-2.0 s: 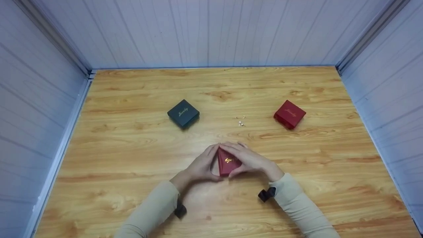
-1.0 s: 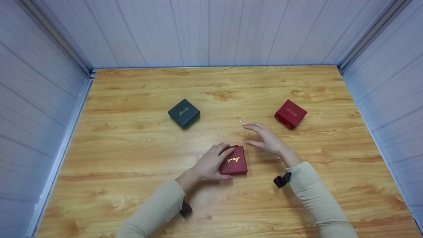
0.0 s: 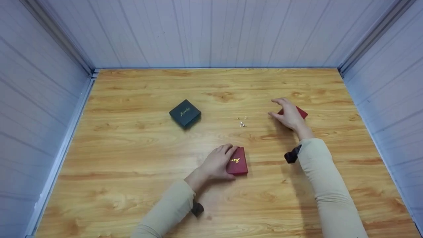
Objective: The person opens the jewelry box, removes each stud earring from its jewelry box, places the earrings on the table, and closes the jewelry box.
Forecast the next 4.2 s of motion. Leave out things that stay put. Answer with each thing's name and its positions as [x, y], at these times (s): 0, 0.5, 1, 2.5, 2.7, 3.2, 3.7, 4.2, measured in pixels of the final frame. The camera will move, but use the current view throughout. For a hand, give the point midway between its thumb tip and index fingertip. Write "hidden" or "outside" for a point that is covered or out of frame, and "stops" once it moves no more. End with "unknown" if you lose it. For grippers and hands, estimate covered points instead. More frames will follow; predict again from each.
red jewelry box with gold lettering: [234, 161] [234, 161] [234, 161] [223, 161] [220, 160] [208, 157] [195, 155] [184, 154]
red jewelry box lid: [294, 113] [294, 113] [289, 113] [289, 115] [288, 117] [285, 125] [278, 134] [269, 144]
red jewelry box base with black insert: [291, 120] [291, 120] [288, 120] [287, 121] [286, 121] [284, 130] [277, 139] [268, 149]
left hand: [234, 161] [233, 159] [233, 159] [223, 159] [220, 158] [208, 155] [196, 153] [184, 151]
right hand: [268, 105] [277, 104] [281, 107] [283, 112] [283, 114] [279, 122] [271, 133] [262, 144]

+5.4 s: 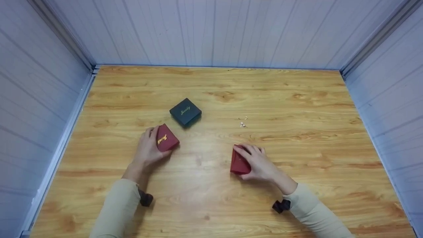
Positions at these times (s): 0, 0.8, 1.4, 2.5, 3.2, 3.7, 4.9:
red jewelry box with gold lettering: [163, 140] [159, 134] stops
red jewelry box lid: [243, 159] [230, 160] [227, 162] stops
red jewelry box base with black insert: [243, 163] [230, 165] stops
left hand: [163, 137] [159, 131] [158, 129] [158, 130] [162, 128] [171, 129] [204, 154]
right hand: [234, 160] [221, 163] [218, 164] stops

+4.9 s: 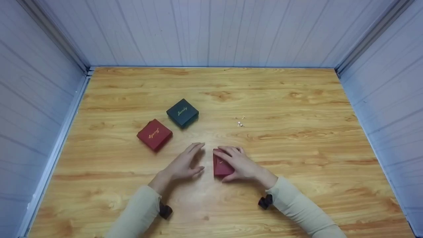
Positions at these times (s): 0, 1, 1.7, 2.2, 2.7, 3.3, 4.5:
red jewelry box lid: [225, 162] [225, 162] [225, 162] [226, 162] [226, 161] [227, 159] [240, 159]
left hand: [202, 154] [213, 159] stops
right hand: [216, 165] [216, 165] [216, 165] [216, 165] [217, 164] [218, 162] [231, 162]

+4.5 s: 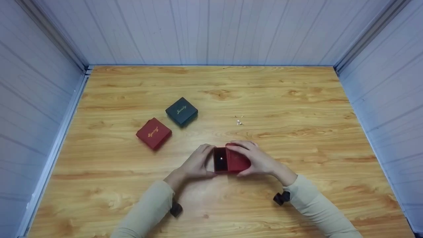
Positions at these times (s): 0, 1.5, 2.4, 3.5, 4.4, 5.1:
red jewelry box lid: [239, 157] [255, 158] stops
right hand: [231, 160] [247, 161] [246, 163] [244, 156] [237, 153] [230, 153]

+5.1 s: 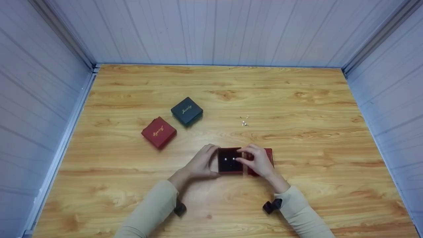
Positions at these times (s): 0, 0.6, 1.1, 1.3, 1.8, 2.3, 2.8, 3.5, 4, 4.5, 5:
pearl stud earring: [234, 159] [234, 159] [234, 159] [233, 159] [233, 158] [234, 156] [235, 151] [237, 142] [238, 136] [237, 130] [236, 126]
right hand: [235, 154] [231, 157] [231, 158] [231, 158] [231, 158] [232, 156] [233, 151] [235, 141] [236, 135] [236, 129] [235, 125]

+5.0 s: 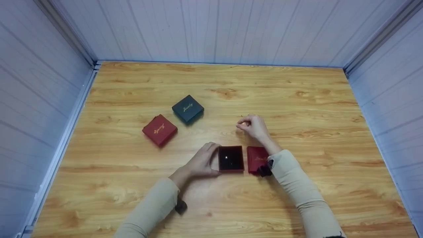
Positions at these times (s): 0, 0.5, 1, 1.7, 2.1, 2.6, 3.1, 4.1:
right hand: [236, 123] [235, 120] [233, 119] [233, 120] [233, 120] [234, 118] [234, 121] [233, 132]

